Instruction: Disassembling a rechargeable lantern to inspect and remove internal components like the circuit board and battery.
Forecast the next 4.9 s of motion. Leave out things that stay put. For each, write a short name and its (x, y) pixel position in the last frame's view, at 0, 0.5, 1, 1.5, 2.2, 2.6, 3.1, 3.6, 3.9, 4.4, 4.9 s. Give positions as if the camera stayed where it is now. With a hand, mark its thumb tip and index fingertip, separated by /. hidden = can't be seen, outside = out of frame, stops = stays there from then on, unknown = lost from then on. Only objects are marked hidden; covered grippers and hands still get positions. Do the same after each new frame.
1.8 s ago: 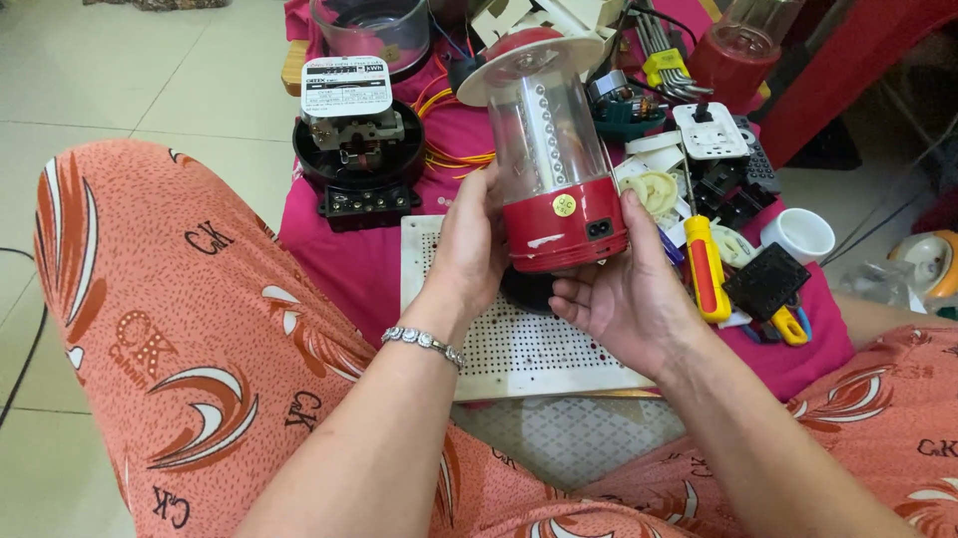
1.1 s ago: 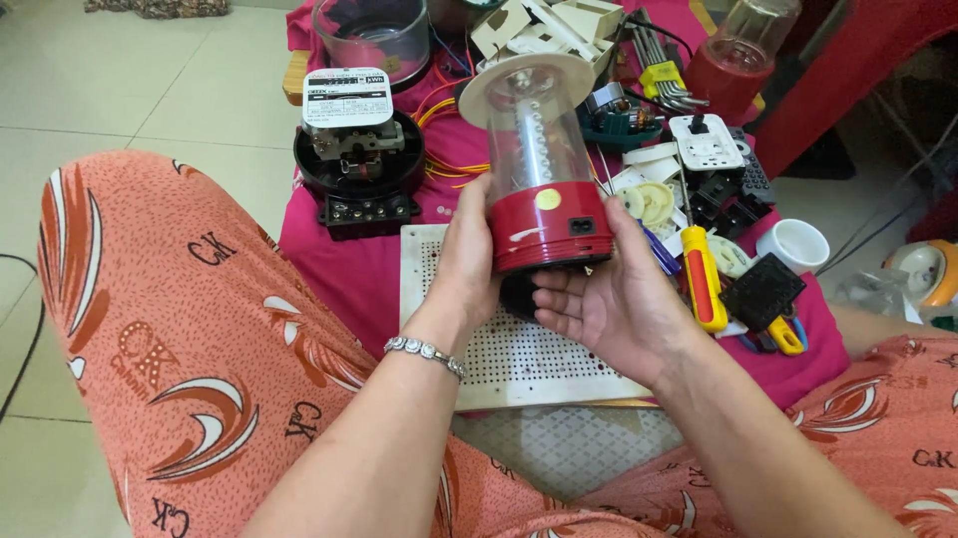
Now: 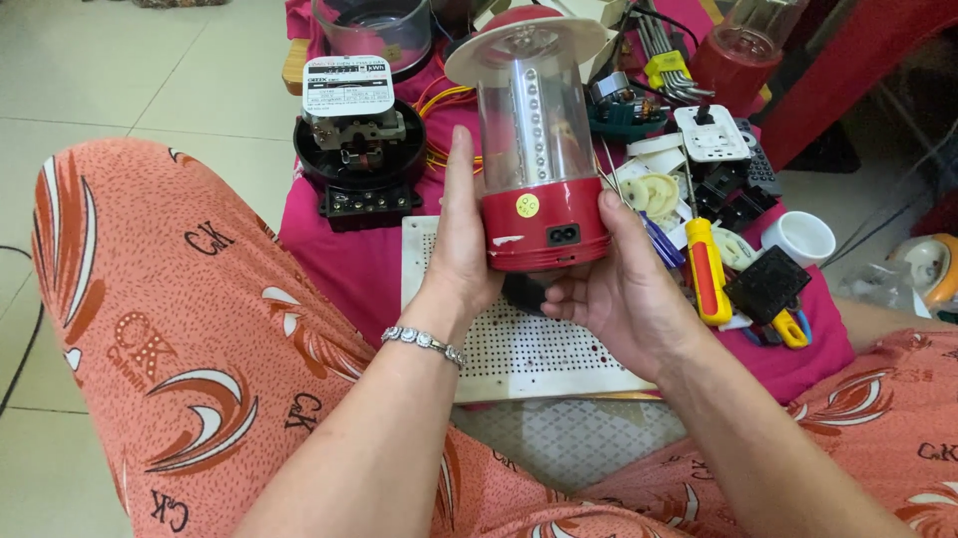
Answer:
red rechargeable lantern: (534, 146) (528, 149) (517, 176) (511, 173) (519, 149) (487, 152) (490, 152) (470, 150) (469, 152) (472, 159) (466, 161)
round black base plate: hidden hidden hidden hidden (575, 194) (518, 156) (555, 187) (493, 152) (487, 155) (496, 167) (491, 171)
left hand: (454, 140)/(538, 150) (496, 150)/(525, 135) (494, 140)/(506, 116) (472, 129)/(498, 118) (488, 126)/(550, 134) (425, 134)/(517, 140) (467, 138)/(501, 141) (401, 145)/(489, 140) (397, 148)/(481, 142) (412, 149)/(482, 148) (403, 134)/(472, 157)
right hand: (612, 197)/(545, 227) (636, 174)/(538, 204) (612, 187)/(556, 181) (609, 184)/(549, 180) (638, 172)/(603, 134) (577, 200)/(574, 136) (568, 214)/(572, 160) (539, 216)/(551, 147) (531, 225)/(545, 151) (563, 238)/(568, 194) (677, 256)/(681, 248)

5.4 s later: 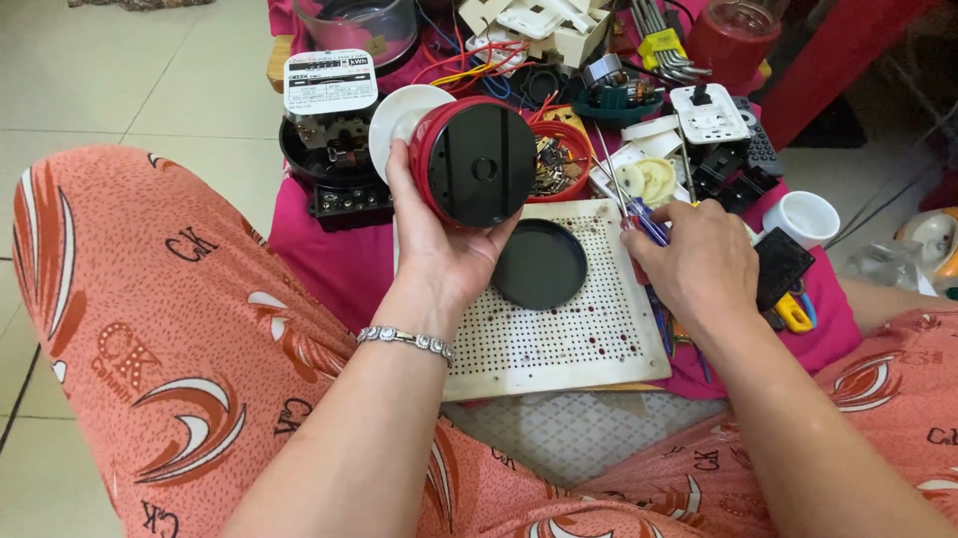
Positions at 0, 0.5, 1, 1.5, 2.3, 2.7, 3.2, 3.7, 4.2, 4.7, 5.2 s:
red rechargeable lantern: (454, 155) (455, 153) (459, 155) (457, 154) (455, 152) (459, 157) (464, 160) (470, 168) (485, 159) stops
small orange screwdriver: (677, 326) (677, 326) (677, 326) (687, 291) (715, 198) (535, 212) (540, 212) (557, 230) (574, 252) (575, 242) (571, 237)
round black base plate: (482, 164) (482, 162) (485, 166) (485, 164) (480, 160) (494, 166) (506, 172) (523, 193) (541, 206) stops
left hand: (388, 129)/(462, 154) (398, 142)/(463, 145) (400, 143)/(464, 142) (399, 142)/(464, 143) (394, 145)/(463, 142) (399, 142)/(477, 141) (408, 146)/(483, 146) (439, 155)/(495, 160) (465, 158)/(477, 145) (476, 156)/(466, 143) (482, 155)/(468, 139)
right hand: (633, 236)/(655, 223) (714, 219)/(724, 216) (690, 246)/(686, 239) (667, 321)/(712, 288) (746, 186)/(684, 176) (591, 220)/(544, 208) (579, 221)/(550, 199) (584, 228)/(551, 228) (586, 238)/(544, 242) (580, 261)/(573, 229) (587, 242)/(552, 243)

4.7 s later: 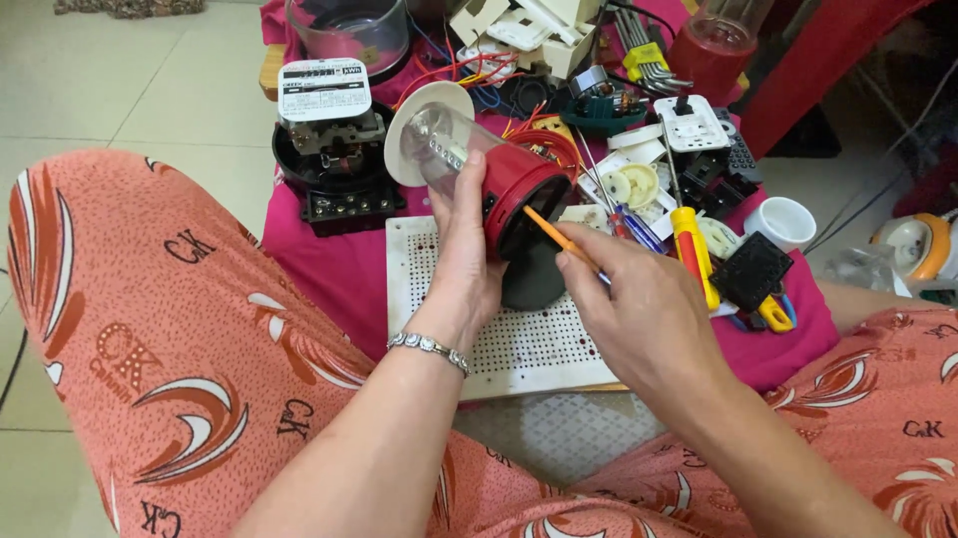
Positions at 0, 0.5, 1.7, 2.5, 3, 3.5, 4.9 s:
red rechargeable lantern: (476, 169) (482, 168) (469, 164) (464, 168) (475, 164) (469, 159) (448, 145)
small orange screwdriver: (567, 245) (564, 241) (552, 240) (551, 242) (563, 231) (583, 264) (602, 275)
round black base plate: (533, 217) (537, 217) (523, 216) (521, 215) (532, 211) (531, 207) (550, 248)
left hand: (472, 162)/(460, 150) (477, 161)/(462, 146) (459, 149)/(455, 139) (449, 153)/(443, 143) (479, 157)/(448, 145) (475, 151)/(443, 139) (474, 109)/(392, 155)
right hand: (572, 264)/(565, 234) (579, 246)/(544, 247) (555, 261)/(538, 234) (557, 264)/(542, 245) (572, 254)/(552, 230) (573, 244)/(536, 203) (582, 234)/(566, 225)

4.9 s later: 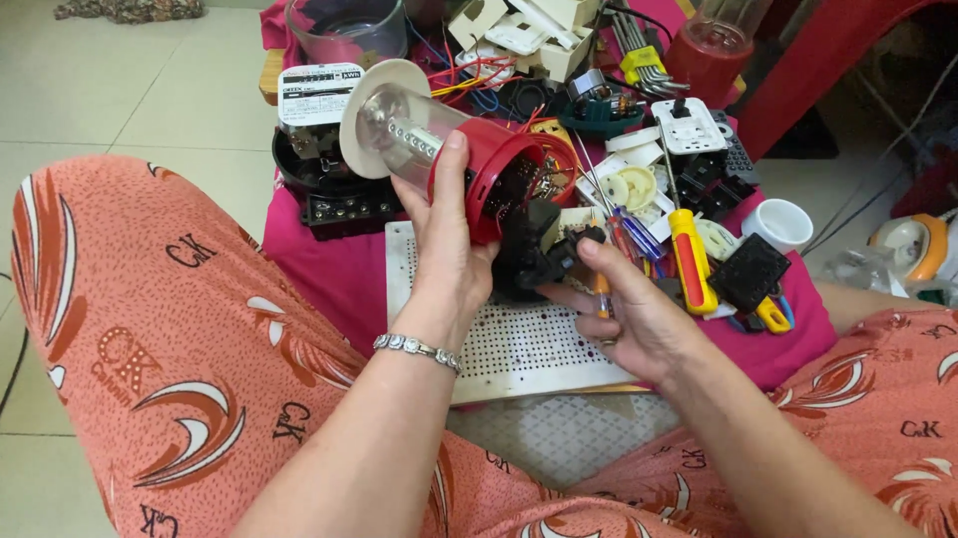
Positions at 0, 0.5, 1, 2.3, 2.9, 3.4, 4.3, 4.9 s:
red rechargeable lantern: (446, 149) (452, 147) (448, 154) (458, 140) (432, 132) (437, 137) (461, 135) (459, 141)
small orange screwdriver: (600, 278) (599, 294) (605, 293) (604, 282) (625, 249) (631, 258) (601, 302) (614, 243)
black rectangular battery: (539, 224) (536, 229) (535, 222) (559, 246) (579, 233) (577, 238) (575, 241) (555, 243)
left hand: (472, 114)/(390, 159) (440, 145)/(420, 129) (392, 112)/(469, 135) (417, 107)/(431, 130) (445, 139)/(388, 125) (427, 139)/(428, 138) (388, 135)/(485, 137) (385, 147)/(474, 137)
right hand: (580, 238)/(565, 229) (573, 259)/(566, 223) (573, 263)/(567, 207) (586, 243)/(576, 236) (586, 268)/(594, 212) (620, 228)/(604, 201) (614, 219)/(552, 213) (582, 253)/(579, 187)

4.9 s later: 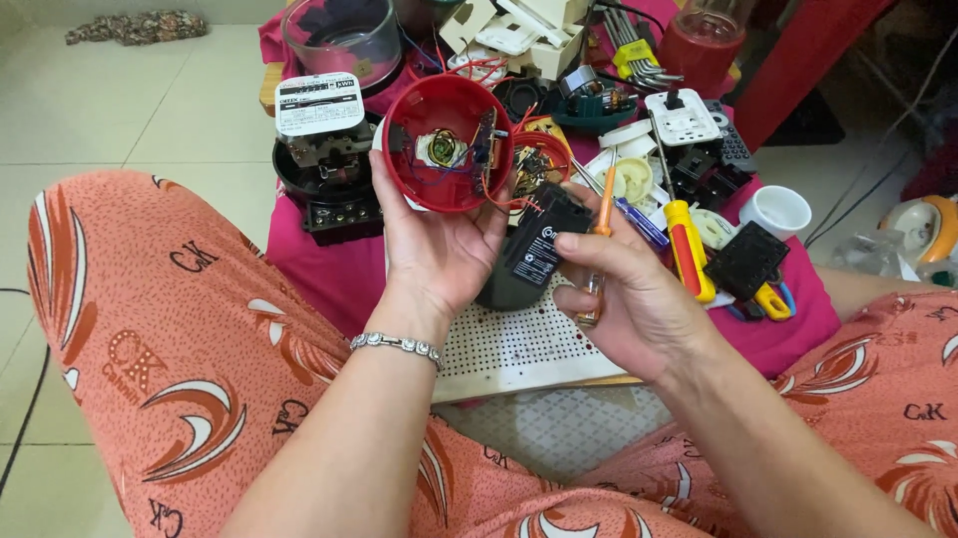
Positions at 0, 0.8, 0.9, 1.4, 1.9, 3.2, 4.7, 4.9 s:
red rechargeable lantern: (446, 143) (449, 153) (449, 154) (444, 145) (441, 127) (452, 161) (453, 171) (452, 172)
small orange screwdriver: (600, 236) (614, 233) (615, 231) (614, 240) (587, 251) (577, 263) stops
black rectangular battery: (543, 239) (547, 235) (548, 234) (546, 238) (529, 249) (527, 267) stops
left hand: (374, 154)/(462, 139) (385, 153)/(484, 160) (385, 154)/(485, 161) (399, 145)/(475, 140) (425, 132)/(456, 132) (426, 148)/(470, 164) (397, 163)/(468, 168) (398, 160)/(468, 169)
right hand: (569, 247)/(565, 184) (570, 262)/(585, 190) (569, 257)/(584, 186) (564, 268)/(577, 194) (531, 284)/(566, 228) (528, 307)/(557, 238) (535, 297)/(547, 258) (533, 299)/(546, 262)

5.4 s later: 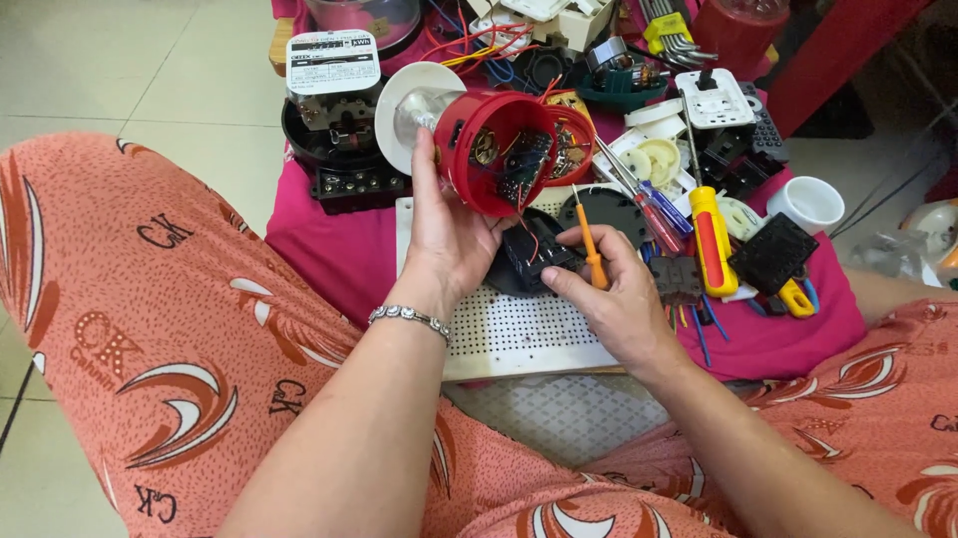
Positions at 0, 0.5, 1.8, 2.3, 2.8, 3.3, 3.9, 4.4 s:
red rechargeable lantern: (469, 140) (474, 140) (496, 122) (504, 114) (506, 111) (477, 120) (481, 122) (483, 147)
small orange screwdriver: (591, 251) (601, 161) (625, 158) (614, 173) (616, 174) (587, 187) (599, 183) (600, 191)
left hand: (414, 120)/(492, 140) (429, 123)/(500, 139) (501, 122)/(471, 117) (500, 120)/(471, 114) (505, 117)/(472, 111) (465, 129)/(488, 117) (439, 117)/(479, 128) (432, 122)/(483, 141)
right hand: (548, 281)/(563, 244) (565, 178)/(565, 179) (587, 158)/(598, 145) (551, 186)/(605, 125) (545, 182)/(602, 122) (521, 237)/(587, 129) (550, 194)/(573, 147) (563, 214)/(571, 158)

